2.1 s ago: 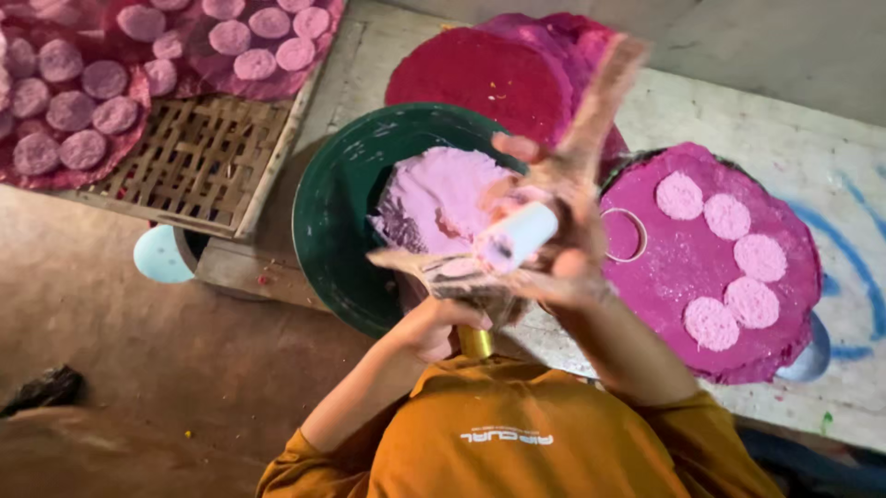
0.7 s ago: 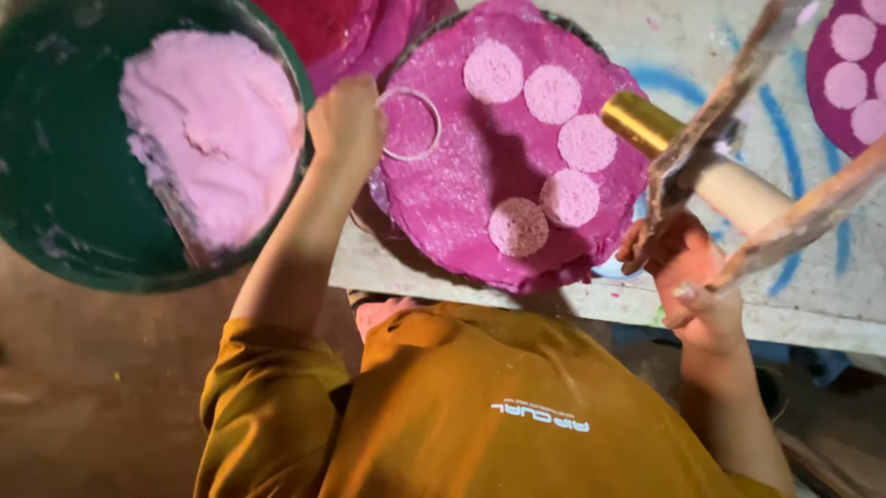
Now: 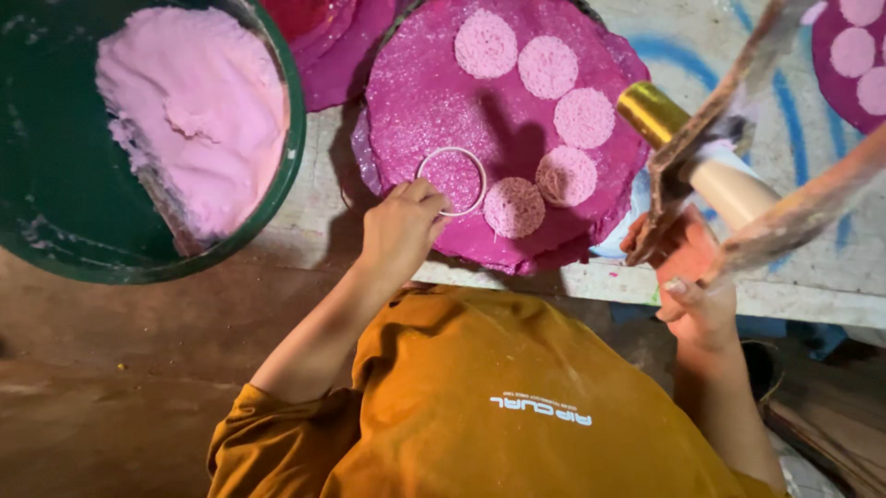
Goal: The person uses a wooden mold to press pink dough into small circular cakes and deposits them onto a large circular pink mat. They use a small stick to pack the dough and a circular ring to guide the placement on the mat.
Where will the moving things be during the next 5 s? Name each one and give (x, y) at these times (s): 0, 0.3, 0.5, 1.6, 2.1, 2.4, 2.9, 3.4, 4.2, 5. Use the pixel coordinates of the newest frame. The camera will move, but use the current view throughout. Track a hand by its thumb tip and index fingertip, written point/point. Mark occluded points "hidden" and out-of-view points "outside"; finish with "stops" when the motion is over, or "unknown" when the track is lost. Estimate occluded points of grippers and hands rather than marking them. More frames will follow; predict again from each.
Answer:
wooden mold with brass tube: (681, 152) (557, 175) (464, 256) (463, 188) (479, 158) (453, 174) (467, 164) (467, 152) (662, 168) (710, 192)
wooden plunger with white piston: (775, 224) (642, 195) (552, 224) (513, 148) (528, 130) (499, 149) (508, 131) (546, 161) (739, 212) (787, 238)
small white guide ring: (451, 181) (462, 193) (462, 193) (462, 193) (462, 193) (462, 193) (462, 193) (462, 193) (462, 193) (518, 140)
left hand: (447, 223)/(445, 210) (461, 163)/(442, 102) (339, 117)/(441, 62) (328, 86)/(363, 67) (357, 51)/(396, 43) (314, 62)/(362, 57) (345, 49)/(381, 44) (368, 105)/(392, 88) (432, 226)/(447, 189) (519, 184)/(497, 80)
right hand: (667, 288)/(654, 208) (648, 252)/(576, 225) (609, 253)/(521, 292) (572, 176)/(558, 227) (577, 161)/(588, 207) (550, 178)/(560, 233) (564, 162)/(569, 211) (597, 221)/(543, 216) (731, 275)/(636, 223) (761, 303)/(672, 236)

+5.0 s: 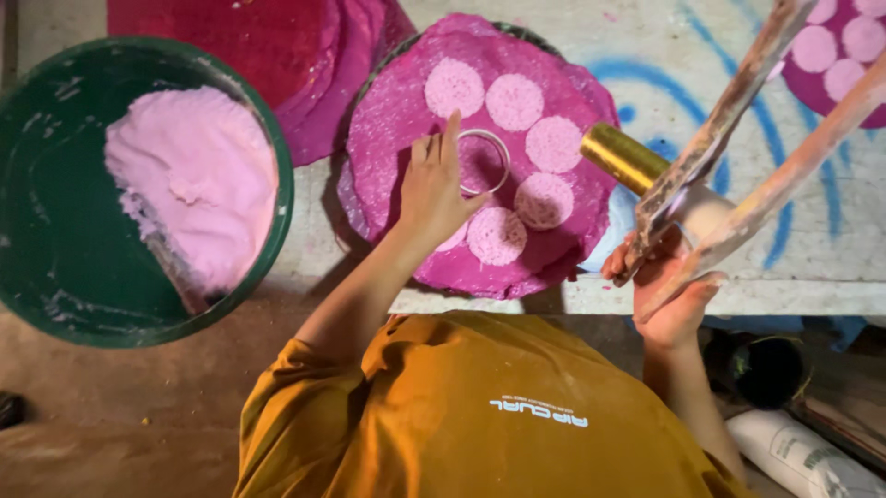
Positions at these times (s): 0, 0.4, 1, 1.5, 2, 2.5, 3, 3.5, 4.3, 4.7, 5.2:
wooden mold with brass tube: (667, 187) (646, 191) (480, 147) (487, 128) (492, 153) (501, 124) (505, 109) (578, 131) (671, 209) (438, 391) (419, 457)
wooden plunger with white piston: (748, 221) (711, 211) (514, 114) (525, 103) (522, 121) (529, 93) (542, 92) (610, 124) (704, 212) (516, 384) outside
small white guide ring: (478, 162) (482, 161) (482, 161) (482, 161) (482, 161) (482, 161) (482, 161) (482, 173) (439, 163) (380, 168) (380, 168)
left hand: (489, 202)/(451, 109) (498, 163)/(449, 95) (363, 47)/(399, 57) (404, 44)/(422, 52) (405, 58)/(420, 69) (407, 21)/(428, 41) (462, 118)/(463, 96) (456, 193)/(465, 167) (457, 206)/(418, 122) (495, 372)/(514, 330) (388, 438)/(395, 406)
right hand: (730, 290)/(642, 233) (720, 268)/(634, 239) (549, 137)/(566, 184) (550, 125)/(570, 143) (549, 135)/(565, 165) (551, 115)/(568, 136) (575, 120)/(580, 156) (635, 169)/(590, 193) (704, 271)/(634, 262) (563, 416)/(582, 348) outside/(583, 482)

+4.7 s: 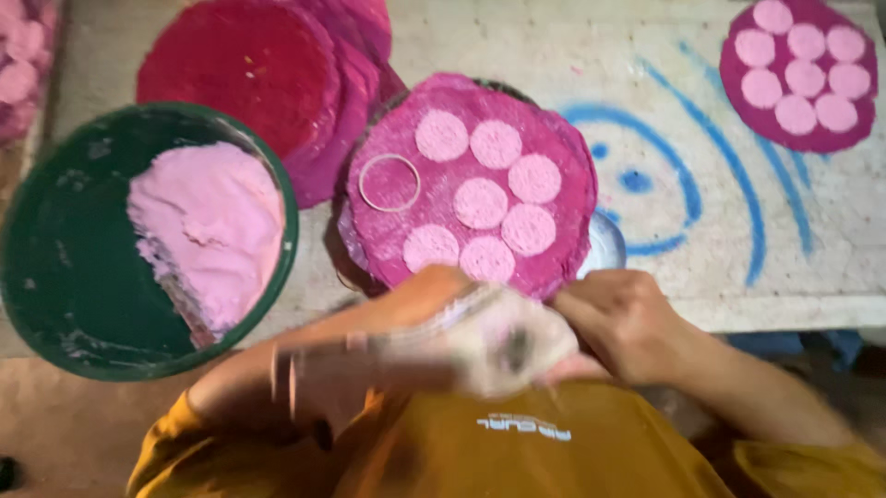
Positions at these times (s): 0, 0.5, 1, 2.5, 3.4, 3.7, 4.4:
wooden mold with brass tube: (436, 353) (418, 407) (364, 283) (37, 421) outside outside outside
wooden plunger with white piston: (505, 346) (516, 447) (439, 271) (45, 310) outside outside outside
small wooden stick: (186, 310) (186, 310) (186, 310) hidden (147, 303) (139, 252) (206, 323)
left hand: (487, 338)/(503, 301) (391, 389)/(398, 365) (367, 325)/(394, 289) (33, 354)/outside (6, 369)/outside (28, 370)/outside outside
right hand: (546, 368)/(561, 311) (563, 456)/(560, 415) (466, 208)/(456, 198) (283, 271)/(274, 269) (112, 333)/(132, 321) (138, 248)/(147, 240) (213, 324)/(162, 336)

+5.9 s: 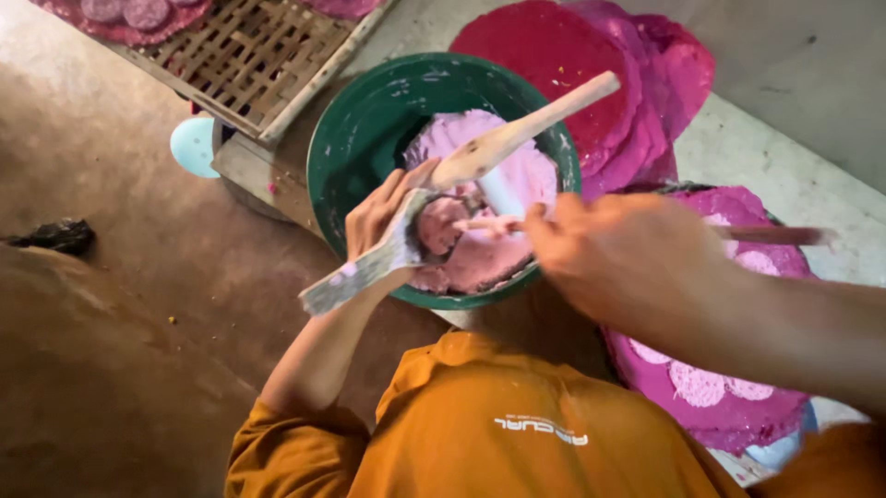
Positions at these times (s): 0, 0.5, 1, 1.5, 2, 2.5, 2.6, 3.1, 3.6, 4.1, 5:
wooden mold with brass tube: (415, 232) (386, 198) (412, 175) (414, 175) (562, 311) (689, 342) (721, 289) outside (848, 331) (778, 292) (748, 248)
wooden plunger with white piston: (478, 155) (404, 104) (398, 70) (466, 85) (703, 372) (757, 356) (787, 343) outside outside (840, 289) (786, 261)
small white guide ring: (656, 258) (656, 258) (656, 258) (656, 258) (656, 258) (656, 258) (662, 260) (695, 268) (743, 279) stops
small wooden stick: (623, 230) (492, 182) (495, 209) (486, 252) stops
left hand: (443, 248)/(429, 175) (399, 163)/(376, 127) (427, 176)/(405, 141) (444, 203)/(447, 169) (584, 339)/(589, 311) (669, 351)/(663, 345) (692, 283)/(700, 273) (680, 246)/(676, 242) (775, 249)/(763, 243) (742, 171)/(761, 185) (723, 147)/(733, 162)
right hand: (586, 258)/(577, 240) (547, 223)/(509, 170) (520, 230)/(507, 196) (523, 223)/(513, 176) (702, 382)/(747, 360) (774, 429)/(749, 331) (776, 427)/(749, 365) outside outside/(824, 384) (871, 325)/(809, 363) (813, 293)/(787, 328)

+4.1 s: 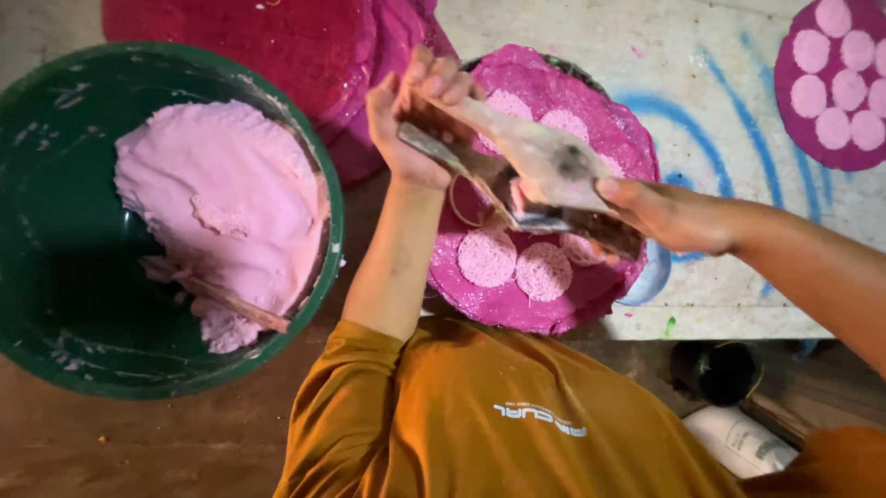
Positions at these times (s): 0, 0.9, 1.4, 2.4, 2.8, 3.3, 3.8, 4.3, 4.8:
wooden mold with brass tube: (505, 196) (464, 155) (488, 162) (599, 149) (661, 172) (637, 185) (597, 167) (476, 184) (469, 180)
wooden plunger with white piston: (558, 163) (505, 150) (530, 140) (662, 163) (716, 198) (692, 197) (656, 173) (509, 147) (491, 151)
small white guide ring: (476, 198) (476, 198) (476, 198) (483, 186) (451, 134) (443, 164) (449, 183) (451, 197) (451, 197)
left hand: (384, 77)/(413, 86) (362, 45)/(385, 59) (390, 53)/(412, 62) (491, 207)/(464, 137) (468, 164)/(432, 78) (416, 204)/(391, 165) (447, 225)/(432, 132) (342, 60)/(380, 79) (340, 94)/(367, 114)
right hand: (604, 184)/(585, 237) (543, 174)/(554, 208) (559, 166)/(574, 211) (689, 231)/(607, 213) (738, 262)/(649, 220) (711, 260)/(620, 232) (685, 241)/(599, 227) (547, 153)/(558, 210) (527, 160)/(553, 194)

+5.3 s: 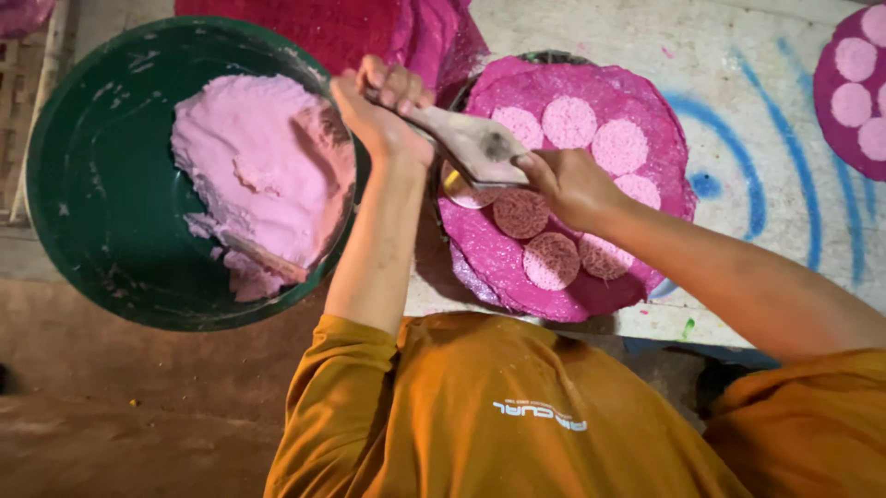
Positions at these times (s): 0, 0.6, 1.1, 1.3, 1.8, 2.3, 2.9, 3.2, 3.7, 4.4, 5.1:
wooden mold with brass tube: (464, 166) (362, 342) outside (110, 454) outside outside outside (65, 380) (63, 381) (44, 375) outside
wooden plunger with white piston: (487, 145) (465, 335) outside outside outside outside outside (21, 265) (40, 272) (10, 252) outside
small wooden stick: (263, 257) (263, 257) (263, 257) (263, 257) (263, 257) (259, 228) (329, 286) (297, 247) (308, 257) (305, 217) (188, 329)
left hand: (353, 68)/(377, 87) (458, 346)/(478, 310) outside/(326, 469) (165, 486)/(192, 431) (25, 344)/outside (15, 341)/outside outside (76, 350)/outside (98, 353)/(8, 312) (72, 335)/outside outside
right hand: (522, 159)/(534, 185) (542, 379)/(548, 279) outside/(467, 484) outside/(406, 424) (185, 314)/(157, 271) (212, 267)/(199, 257) (316, 322)/(284, 319) (260, 295)/(231, 278) (198, 353)/(140, 325) (200, 330)/(163, 308) (193, 363)/(122, 350)

